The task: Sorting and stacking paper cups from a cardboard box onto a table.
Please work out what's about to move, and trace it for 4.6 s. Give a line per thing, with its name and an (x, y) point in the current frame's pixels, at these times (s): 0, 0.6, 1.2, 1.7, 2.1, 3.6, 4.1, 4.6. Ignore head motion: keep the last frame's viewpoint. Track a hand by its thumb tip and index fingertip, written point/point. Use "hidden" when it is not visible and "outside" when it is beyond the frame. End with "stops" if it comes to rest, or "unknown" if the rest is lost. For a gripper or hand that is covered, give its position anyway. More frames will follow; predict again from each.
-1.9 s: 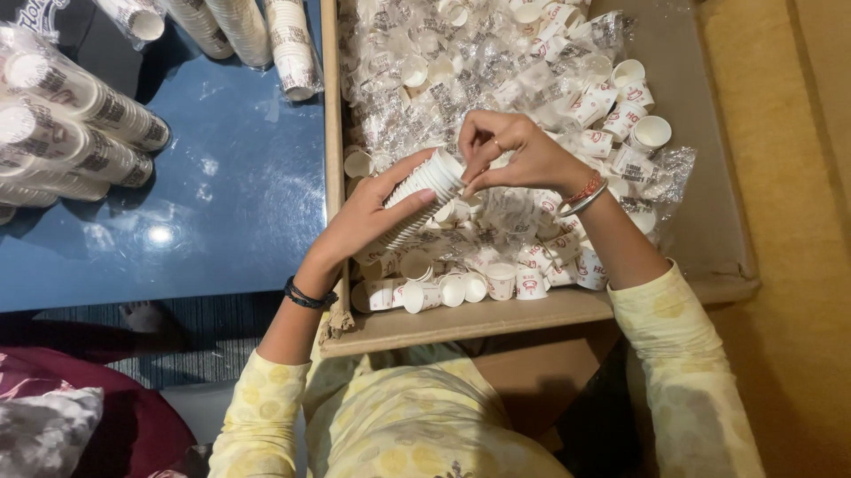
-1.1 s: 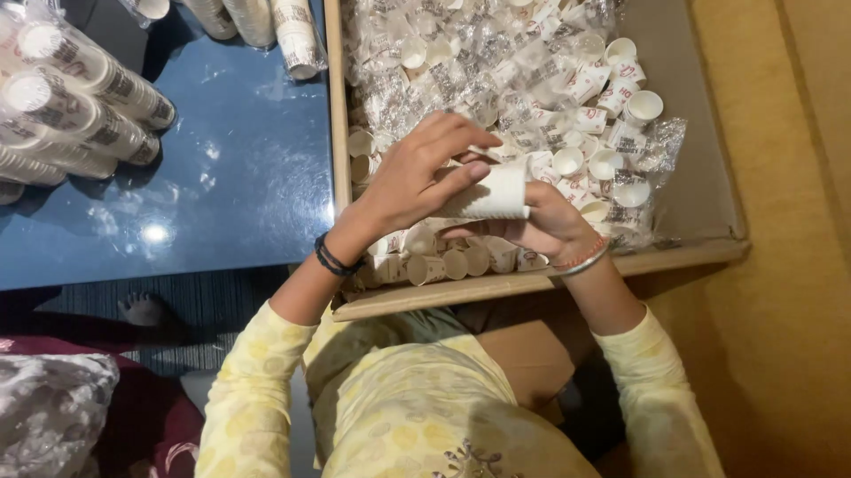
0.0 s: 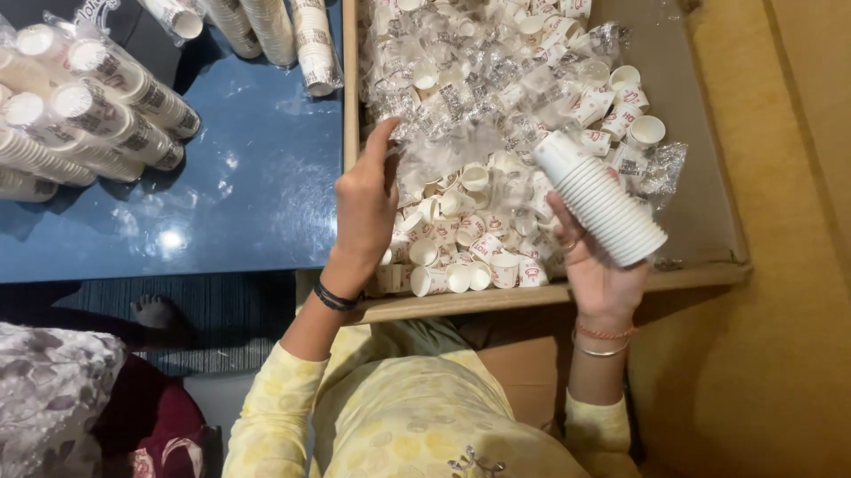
tall stack of white paper cups: (598, 199) (577, 311) (573, 367) (530, 339) (522, 322) (495, 321) (506, 310) (531, 312)
clear printed plastic sleeve: (445, 149) (491, 225) (496, 213) (536, 184) (550, 180) (465, 203) (481, 206) (473, 223)
left hand: (392, 158)/(391, 120) (459, 244)/(450, 240) (493, 268)/(467, 248) (473, 271)/(478, 249) (485, 290)/(494, 255) (472, 278)/(454, 252) (469, 267)/(466, 261) (497, 298)/(491, 289)
right hand: (634, 213)/(603, 179) (615, 345)/(596, 279) (609, 381)/(601, 338) (538, 359)/(545, 311) (499, 357)/(522, 317) (507, 341)/(521, 303) (519, 336)/(538, 312) (546, 339)/(558, 314)

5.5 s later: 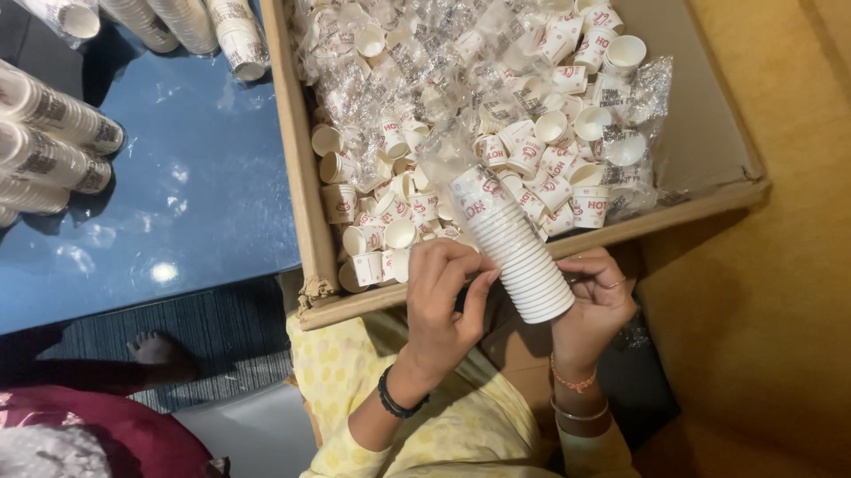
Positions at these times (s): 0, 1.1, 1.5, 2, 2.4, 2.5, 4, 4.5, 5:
tall stack of white paper cups: (512, 246) (448, 216) (457, 212) (461, 205) (474, 208) (474, 206) (471, 236) (469, 226) (462, 234)
clear printed plastic sleeve: (481, 206) (452, 218) (459, 215) (464, 208) (477, 212) (477, 210) (474, 240) (473, 231) (464, 243)
left hand: (491, 270)/(487, 265) (480, 267)/(472, 268) (488, 236)/(457, 219) (466, 228)/(461, 222) (454, 225)/(450, 211) (449, 221)/(444, 211) (448, 239)/(453, 222) (462, 224)/(449, 215) (450, 216)/(444, 210)
right hand: (546, 267)/(565, 260) (498, 240)/(546, 212) (501, 223)/(494, 204) (494, 207)/(492, 191) (486, 207)/(495, 198) (483, 209)/(493, 202) (475, 222)/(477, 213) (475, 207)/(480, 203) (460, 234)/(475, 205)

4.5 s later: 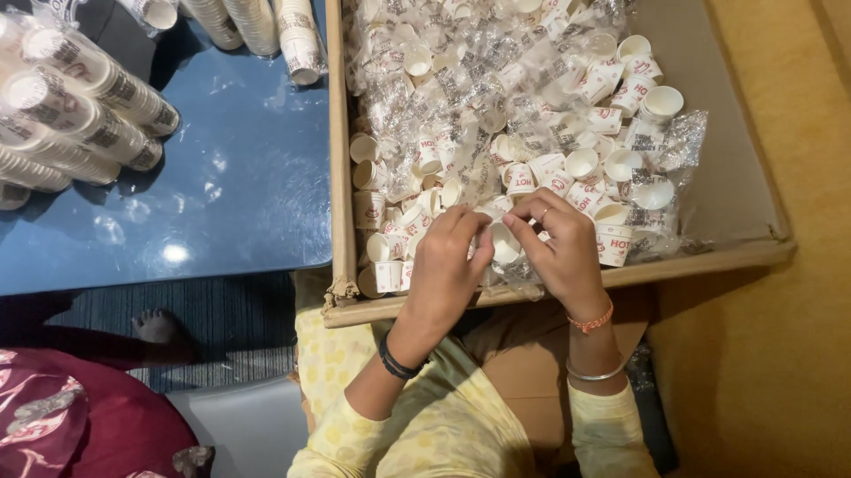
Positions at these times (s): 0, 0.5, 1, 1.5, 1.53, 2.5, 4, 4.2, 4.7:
tall stack of white paper cups: (500, 236) (493, 243) (495, 237) (484, 220) (484, 218) (488, 232) (505, 224) (500, 226) (505, 238)
clear printed plastic sleeve: (503, 242) (494, 252) (499, 247) (486, 224) (487, 222) (491, 241) (515, 222) (500, 226) (505, 238)
left hand: (493, 233)/(482, 223) (481, 225)/(476, 218) (505, 241)/(484, 211) (468, 226)/(460, 219) (469, 227)/(461, 219) (481, 225)/(479, 214) (507, 255)/(486, 192) (502, 258)/(485, 203) (507, 270)/(504, 220)
right hand: (508, 219)/(512, 215) (487, 244)/(506, 217) (506, 226)/(516, 226) (505, 228)/(499, 197) (503, 228)/(500, 198) (495, 240)/(491, 203) (556, 213)/(553, 197) (507, 246)/(510, 223) (520, 239)/(520, 229)

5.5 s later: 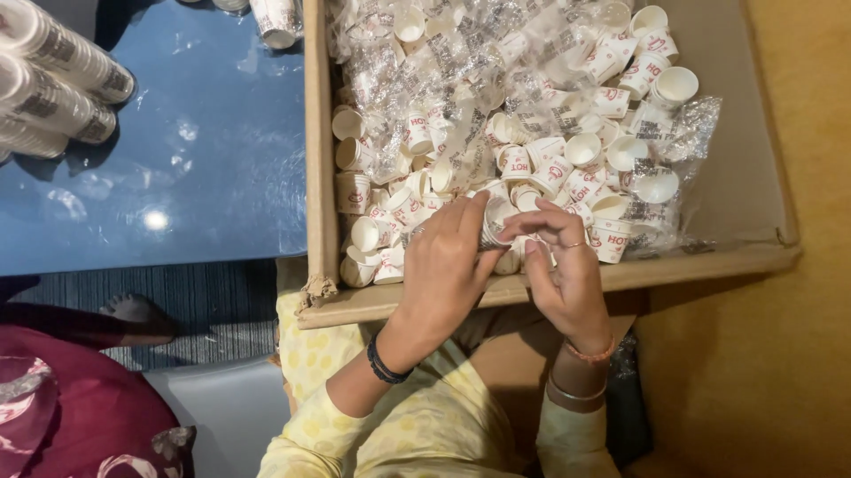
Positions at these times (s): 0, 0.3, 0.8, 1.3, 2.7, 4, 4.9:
tall stack of white paper cups: (479, 223) (445, 231) (486, 222) (232, 255) outside stops
clear printed plastic sleeve: (479, 223) (445, 231) (486, 222) (232, 255) outside stops
short stack of paper cups: hidden hidden hidden hidden hidden (386, 215) (383, 236)
left hand: (499, 250)/(482, 194) (484, 252)/(490, 190) (499, 285)/(400, 190) (308, 263)/(257, 204) (220, 177)/(210, 154) (415, 238)/(361, 194) (404, 237)/(381, 201)
right hand: (521, 246)/(518, 216) (504, 267)/(513, 228) (571, 216)/(617, 178) (414, 252)/(396, 218) (458, 167)/(446, 120) (421, 215)/(411, 212) (406, 202)/(393, 206)

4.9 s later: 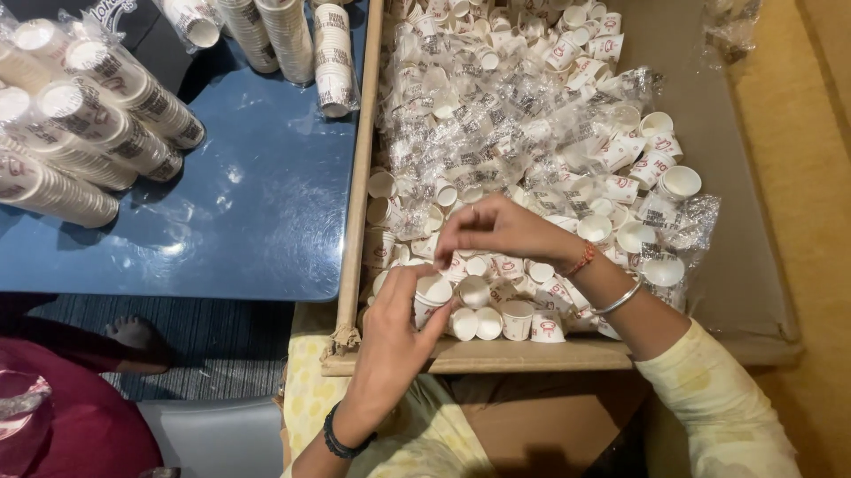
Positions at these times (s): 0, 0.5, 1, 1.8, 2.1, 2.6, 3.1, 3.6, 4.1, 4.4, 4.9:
short stack of paper cups: (431, 300) (446, 305) (442, 302) (436, 291) (444, 304) (444, 293) (436, 295) (440, 293) (448, 292) (454, 294) (467, 293)
white paper cup with red print: hidden hidden (448, 219) (440, 282) hidden hidden hidden hidden hidden hidden hidden
white paper cup with red print: hidden hidden hidden hidden hidden (451, 252) (440, 282) hidden hidden hidden hidden
white paper cup with red print: hidden hidden hidden hidden hidden hidden (453, 253) (447, 270) hidden hidden hidden
white paper cup with red print: hidden hidden hidden hidden hidden hidden hidden (467, 216) (455, 268) (464, 275) hidden
left hand: (449, 302)/(432, 268) (464, 323)/(441, 257) (466, 316)/(428, 255) (457, 307)/(437, 280) (465, 320)/(439, 261) (473, 309)/(412, 229) (458, 300)/(412, 250) (460, 300)/(429, 254) (466, 299)/(442, 235) (473, 306)/(454, 246) (474, 321)/(478, 265)
right hand: (453, 271)/(440, 272) (461, 306)/(449, 297) (464, 225)/(446, 199) (491, 324)/(465, 308) (478, 273)/(459, 273) (473, 275)/(462, 252) (483, 253)/(465, 238) (489, 203)/(469, 185) (542, 182)/(447, 213) (482, 300)/(461, 293) (480, 318)/(470, 307)

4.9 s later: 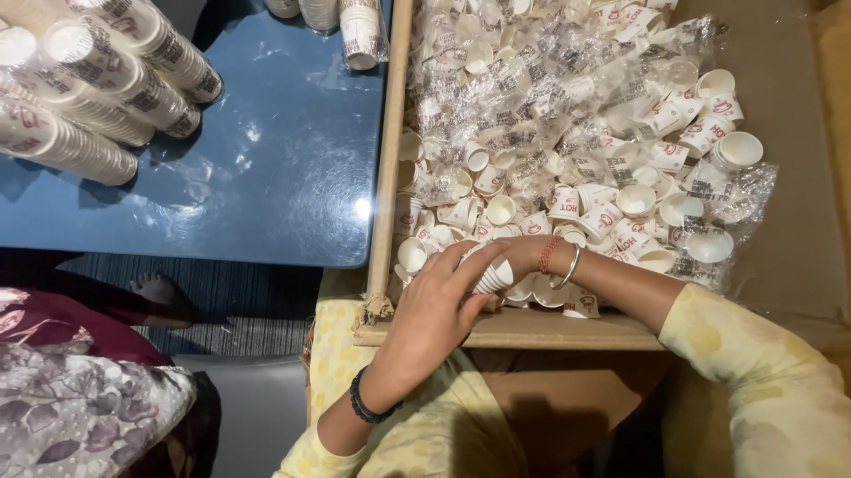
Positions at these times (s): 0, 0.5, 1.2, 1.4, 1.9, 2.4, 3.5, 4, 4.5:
short stack of paper cups: (487, 271) (487, 273) (482, 267) (483, 264) (481, 263) (484, 255) (477, 269) (475, 273) (470, 264)
white paper cup with red print: hidden hidden hidden hidden (510, 223) (495, 240) hidden hidden hidden
white paper cup with red print: hidden hidden hidden hidden hidden hidden hidden (454, 212) (491, 215)
left hand: (492, 300)/(500, 241) (494, 298)/(498, 238) (489, 289)/(492, 214) (483, 288)/(484, 236) (499, 286)/(477, 207) (505, 275)/(488, 205) (500, 286)/(476, 226) (499, 286)/(478, 232) (493, 269)/(450, 196)
right hand: (497, 294)/(487, 283) (524, 290)/(501, 286) (487, 247)/(466, 219) (510, 249)/(498, 224) (519, 207)/(509, 204) (497, 206)/(480, 202) (461, 266)/(450, 269) (469, 207)/(471, 201) (517, 204)/(510, 183)

